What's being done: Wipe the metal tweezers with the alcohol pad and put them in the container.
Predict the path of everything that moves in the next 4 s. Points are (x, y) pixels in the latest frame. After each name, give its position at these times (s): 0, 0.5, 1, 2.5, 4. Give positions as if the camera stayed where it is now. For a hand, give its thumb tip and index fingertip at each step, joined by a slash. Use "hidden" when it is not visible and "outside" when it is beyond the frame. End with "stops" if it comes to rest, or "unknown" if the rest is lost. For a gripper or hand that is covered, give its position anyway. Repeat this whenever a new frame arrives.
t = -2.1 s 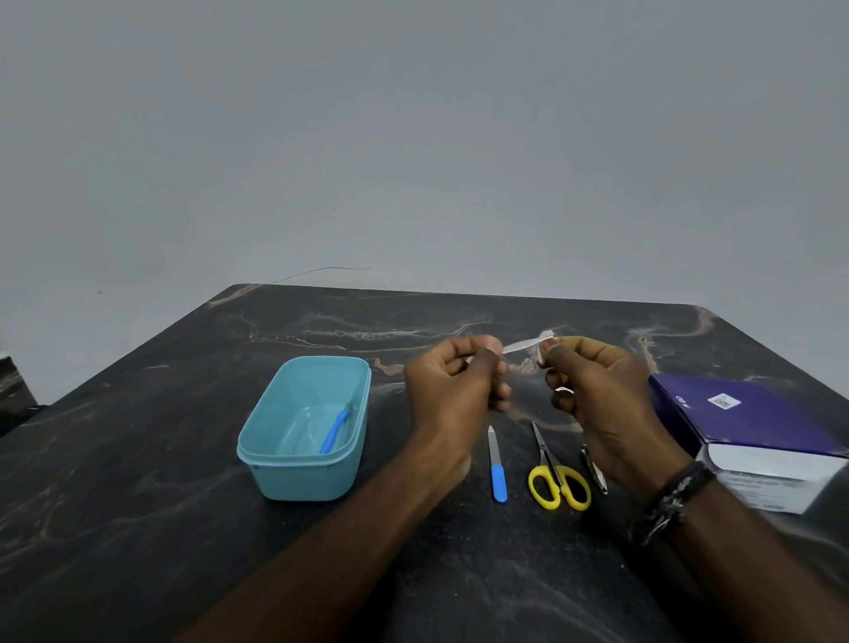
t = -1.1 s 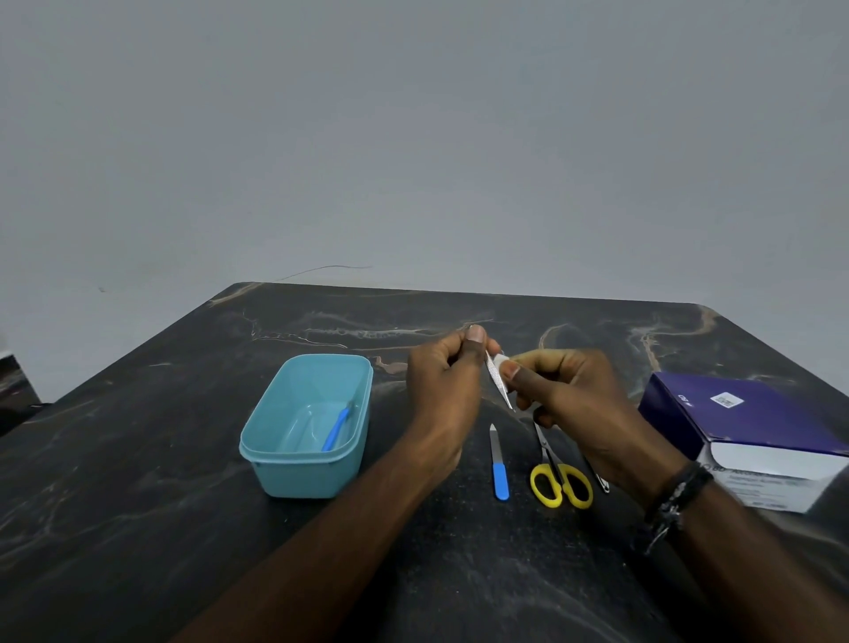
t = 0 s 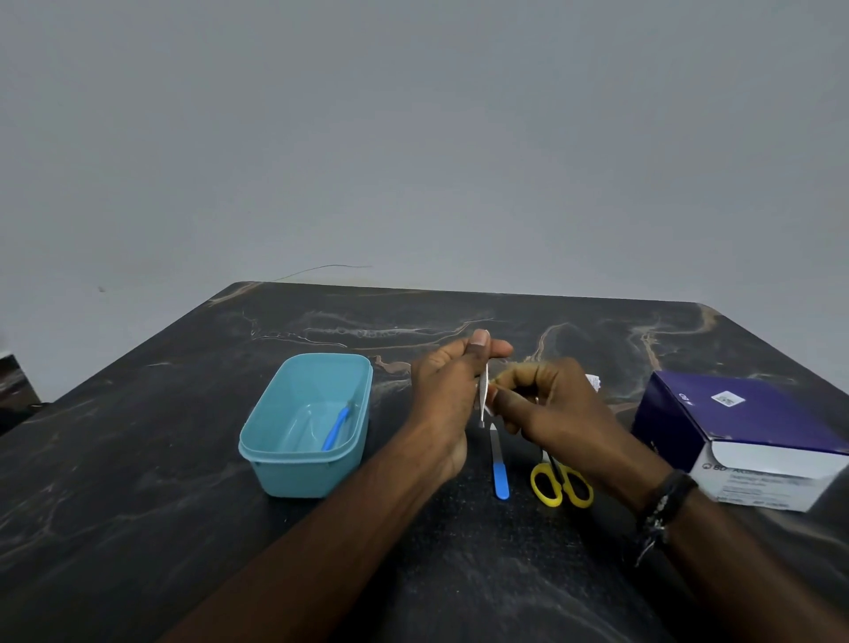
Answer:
metal tweezers: (484, 384) (486, 387) (494, 363) (498, 363) (478, 366)
white alcohol pad: (487, 396) (489, 391) (490, 393) (498, 382) (493, 417)
left hand: (484, 330)/(510, 348) (492, 332)/(516, 350) (495, 328)/(509, 343) (502, 331)/(510, 346) (478, 318)/(481, 334)
right hand: (482, 385)/(481, 408) (487, 378)/(485, 399) (493, 383)/(484, 404) (497, 373)/(484, 388) (478, 409)/(487, 435)

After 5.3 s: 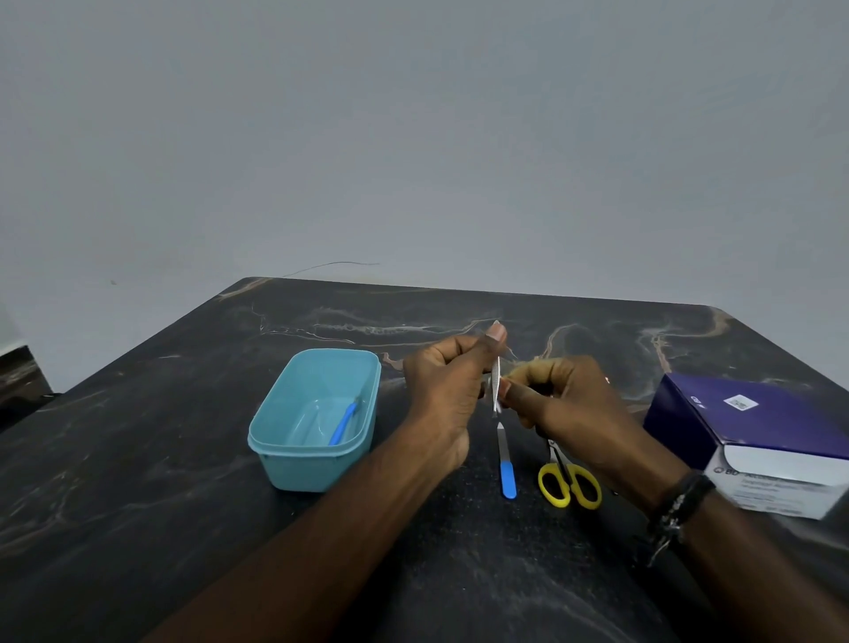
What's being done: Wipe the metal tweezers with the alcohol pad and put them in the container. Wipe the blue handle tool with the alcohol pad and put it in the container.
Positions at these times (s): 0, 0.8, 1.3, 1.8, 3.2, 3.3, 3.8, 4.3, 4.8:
metal tweezers: (496, 377) (491, 376) (508, 231) (287, 352) hidden hidden hidden hidden hidden
white alcohol pad: (499, 388) (489, 394) (506, 371) (504, 367) (526, 348) (537, 343) (541, 340) (544, 344) (554, 341)
blue-handled nail file: (505, 461) (505, 461) (505, 461) (505, 461) (505, 461) (505, 461) (505, 455) (514, 373) (533, 341)
left hand: (508, 330)/(506, 351) (504, 330)/(506, 352) (507, 231)/(510, 247) (329, 298)/(326, 278) (427, 344)/(424, 349) (491, 390)/(475, 391) (507, 462)/(489, 448) (514, 370)/(506, 402) (527, 351)/(524, 353)
right hand: (495, 378)/(491, 399) (489, 382)/(485, 405) (502, 357)/(497, 385) (503, 355)/(499, 379) (530, 335)/(520, 358) (541, 328)/(531, 355) (545, 324)/(536, 353) (548, 333)/(541, 347) (563, 333)/(554, 339)

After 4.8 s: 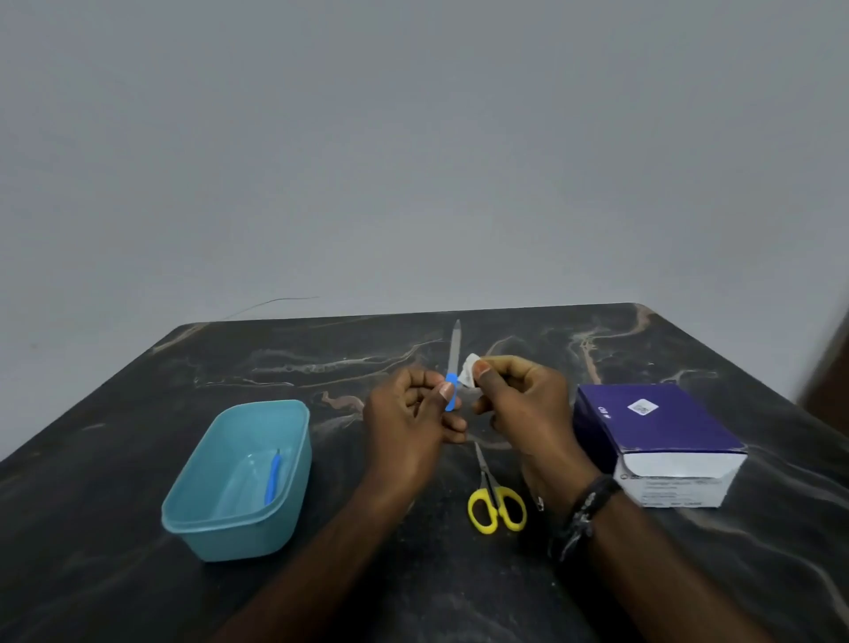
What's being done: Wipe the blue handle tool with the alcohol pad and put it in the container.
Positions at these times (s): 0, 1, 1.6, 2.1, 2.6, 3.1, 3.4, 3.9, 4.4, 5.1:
white alcohol pad: (470, 370) (459, 378) (471, 362) (465, 367) (469, 361) (475, 355) (477, 355) (485, 352) (495, 346) (493, 350)
blue-handled nail file: (452, 371) (457, 381) (466, 386) (463, 380) (464, 386) (466, 387) (467, 389) (470, 393) (473, 396) (455, 386)
left hand: (446, 383)/(444, 385) (450, 391)/(448, 396) (456, 398)/(457, 402) (456, 392)/(456, 399) (458, 397)/(461, 404) (459, 396)/(459, 403) (460, 399)/(461, 406) (462, 402)/(463, 409) (463, 406)/(465, 412) (434, 388)/(440, 387)
right hand: (477, 361)/(469, 368) (458, 374)/(448, 380) (467, 368)/(454, 367) (462, 370)/(449, 369) (466, 368)/(451, 371) (471, 363)/(456, 366) (473, 362)/(458, 363) (482, 355)/(467, 357) (492, 349)/(476, 350) (488, 353)/(474, 359)

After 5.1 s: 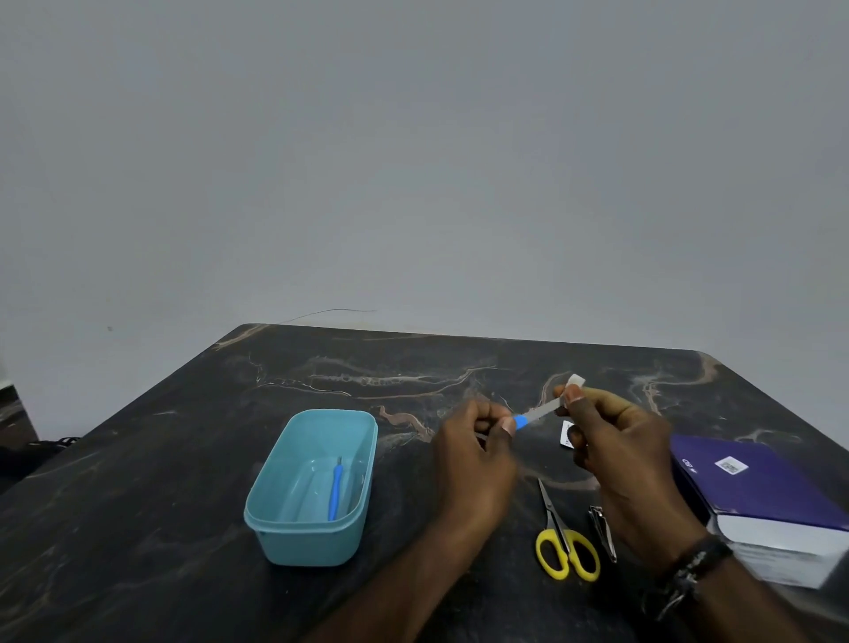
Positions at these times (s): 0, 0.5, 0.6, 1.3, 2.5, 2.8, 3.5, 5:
white alcohol pad: (573, 386) (494, 452) (498, 443) (502, 444) (556, 393) (557, 392) (555, 397) (519, 433)
blue-handled nail file: (529, 418) (484, 430) (491, 434) (498, 440) (540, 400) (540, 399) (545, 409) (490, 403)
left hand: (507, 417)/(517, 417) (470, 386)/(472, 381) (477, 389)/(479, 383) (490, 394)/(490, 390) (532, 432)/(533, 427) (531, 431)/(532, 426) (535, 437)/(540, 437) (481, 383)/(487, 395)
right hand: (568, 388)/(552, 393) (490, 449)/(491, 480) (497, 440)/(488, 466) (497, 443)/(495, 468) (558, 391)/(543, 396) (559, 391)/(539, 396) (552, 394)/(536, 395) (511, 432)/(504, 447)

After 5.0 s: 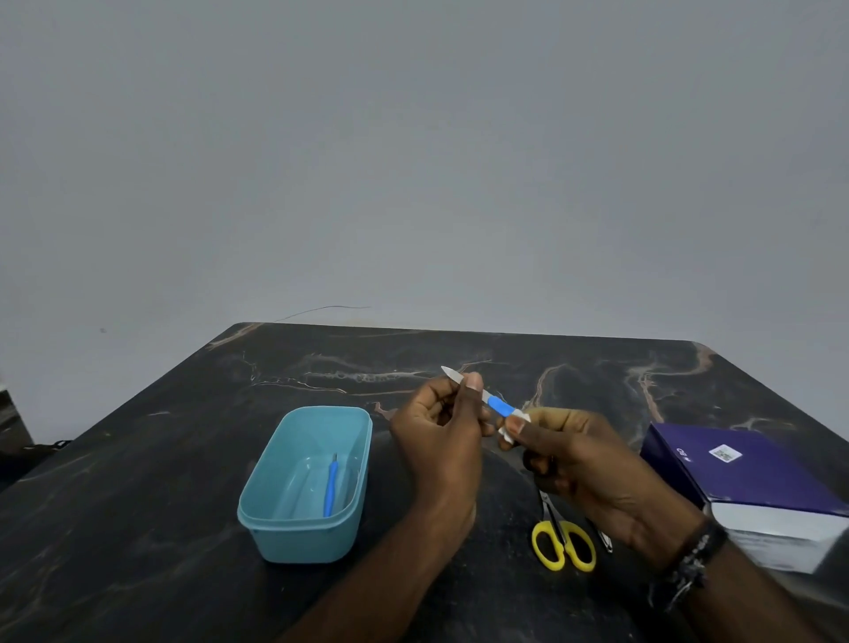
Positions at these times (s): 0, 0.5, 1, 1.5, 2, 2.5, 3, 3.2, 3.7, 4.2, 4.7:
white alcohol pad: (513, 426) (501, 432) (497, 451) (500, 451) (500, 443) (501, 431) (501, 434) (502, 467) (503, 471) (505, 466) (497, 498)
blue-handled nail file: (484, 396) (489, 415) (489, 416) (490, 416) (492, 415) (495, 420) (495, 423) (491, 420) (492, 420) (494, 418) (481, 393)
left hand: (475, 377)/(481, 388) (488, 382)/(501, 392) (488, 383)/(494, 384) (489, 387)/(495, 387) (491, 386)/(496, 383) (495, 390)/(497, 386) (494, 392)/(505, 396) (490, 390)/(496, 390) (490, 389)/(497, 392) (491, 390)/(500, 391) (474, 362)/(482, 361)
right hand: (505, 425)/(499, 440) (496, 440)/(491, 449) (492, 442)/(489, 461) (493, 442)/(490, 462) (495, 439)/(489, 458) (494, 434)/(489, 457) (492, 438)/(490, 462) (488, 451)/(490, 475) (488, 454)/(494, 482) (493, 451)/(494, 476) (481, 491)/(494, 508)

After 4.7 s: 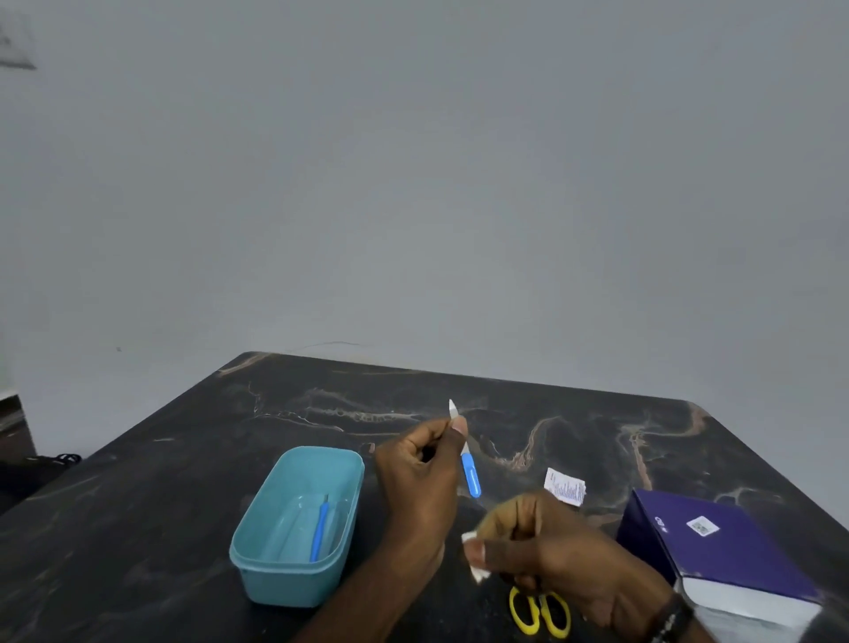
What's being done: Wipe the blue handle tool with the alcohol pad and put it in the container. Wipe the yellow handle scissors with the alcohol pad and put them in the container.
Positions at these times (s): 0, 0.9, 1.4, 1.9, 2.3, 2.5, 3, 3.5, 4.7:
white alcohol pad: (475, 555) (494, 483) (502, 476) (541, 443) (537, 445) (534, 446) (531, 449) (533, 449) (501, 475)
blue-handled nail file: (466, 451) (305, 528) (303, 532) (301, 542) stops
yellow-handled scissors: (536, 597) (536, 597) (536, 597) (536, 597) (538, 588) (535, 586) (533, 584) (516, 515) (484, 449)
left hand: (463, 418)/(470, 418) (307, 491)/(297, 471) (307, 514)/(287, 482) (508, 526)/(501, 531) (553, 595)/(505, 575) (544, 593)/(505, 555) (569, 609)/(520, 568) (521, 513)/(514, 534) (465, 443)/(461, 442)
right hand: (459, 548)/(472, 565) (491, 475)/(483, 499) (499, 465)/(491, 490) (546, 434)/(529, 444) (544, 437)/(529, 444) (540, 438)/(524, 448) (536, 441)/(519, 452) (536, 440)/(522, 453) (499, 466)/(484, 483)

